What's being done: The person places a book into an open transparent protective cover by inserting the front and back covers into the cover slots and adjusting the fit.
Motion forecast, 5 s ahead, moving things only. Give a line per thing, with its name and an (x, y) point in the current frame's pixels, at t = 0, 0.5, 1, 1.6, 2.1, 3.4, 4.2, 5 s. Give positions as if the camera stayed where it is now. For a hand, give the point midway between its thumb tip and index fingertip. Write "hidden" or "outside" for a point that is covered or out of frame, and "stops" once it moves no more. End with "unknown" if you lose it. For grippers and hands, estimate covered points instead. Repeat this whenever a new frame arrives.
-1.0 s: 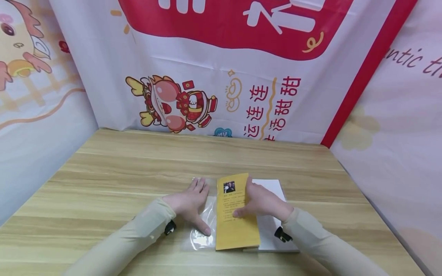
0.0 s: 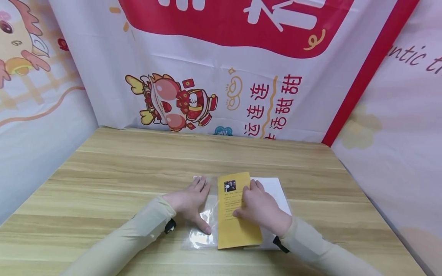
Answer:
right hand: (236, 202) (233, 209) (234, 210) (234, 208) (233, 208) (236, 186) (238, 196) (239, 203)

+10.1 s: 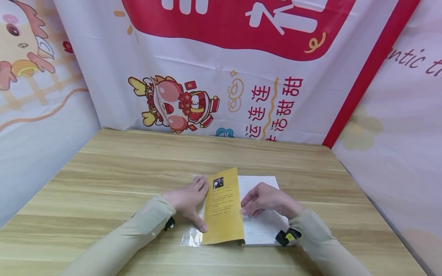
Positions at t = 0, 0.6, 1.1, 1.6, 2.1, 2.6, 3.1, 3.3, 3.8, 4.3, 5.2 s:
right hand: (239, 209) (237, 210) (237, 210) (237, 212) (236, 205) (236, 205) (236, 205) (236, 205) (237, 204) (236, 205) (235, 197)

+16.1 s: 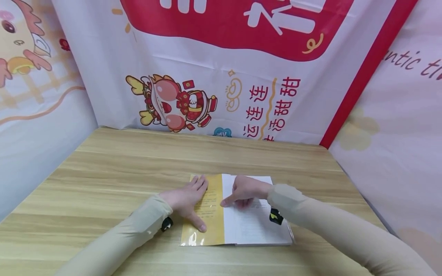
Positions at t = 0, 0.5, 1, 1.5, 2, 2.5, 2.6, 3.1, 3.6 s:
right hand: (225, 203) (222, 204) (222, 203) (220, 203) (223, 204) (224, 202) (224, 202) (227, 203) (235, 196)

